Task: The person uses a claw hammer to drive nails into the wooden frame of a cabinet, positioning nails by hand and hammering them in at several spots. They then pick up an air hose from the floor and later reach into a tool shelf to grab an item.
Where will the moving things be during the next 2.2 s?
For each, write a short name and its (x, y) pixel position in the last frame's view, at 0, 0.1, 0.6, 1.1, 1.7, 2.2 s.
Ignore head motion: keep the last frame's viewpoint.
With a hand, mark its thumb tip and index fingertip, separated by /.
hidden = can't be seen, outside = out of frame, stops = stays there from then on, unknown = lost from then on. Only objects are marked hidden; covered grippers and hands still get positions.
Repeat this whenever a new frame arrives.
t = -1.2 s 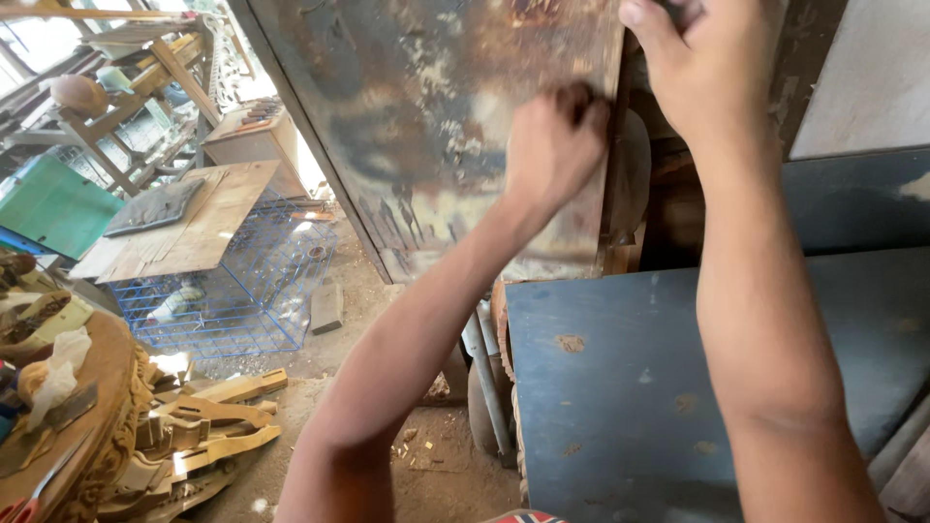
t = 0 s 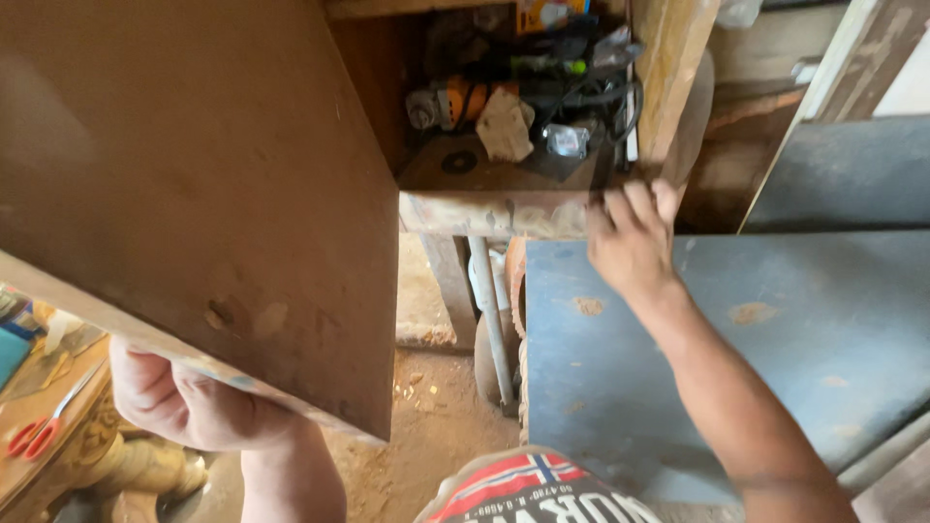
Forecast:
wooden cabinet door: (211, 203) (204, 187) (198, 139) (206, 126) (159, 124) (148, 145)
flat pointed metal blade: (600, 177) (602, 180) (672, 164) (554, 139) (530, 140) (530, 140)
left hand: (178, 364)/(215, 340) (185, 343)/(221, 331) (183, 273)/(206, 276) (191, 244)/(223, 263) (166, 242)/(203, 246) (158, 250)/(188, 259)
right hand: (593, 207)/(599, 208) (602, 209)/(606, 216) (760, 168)/(750, 183) (552, 170)/(552, 164) outside outside

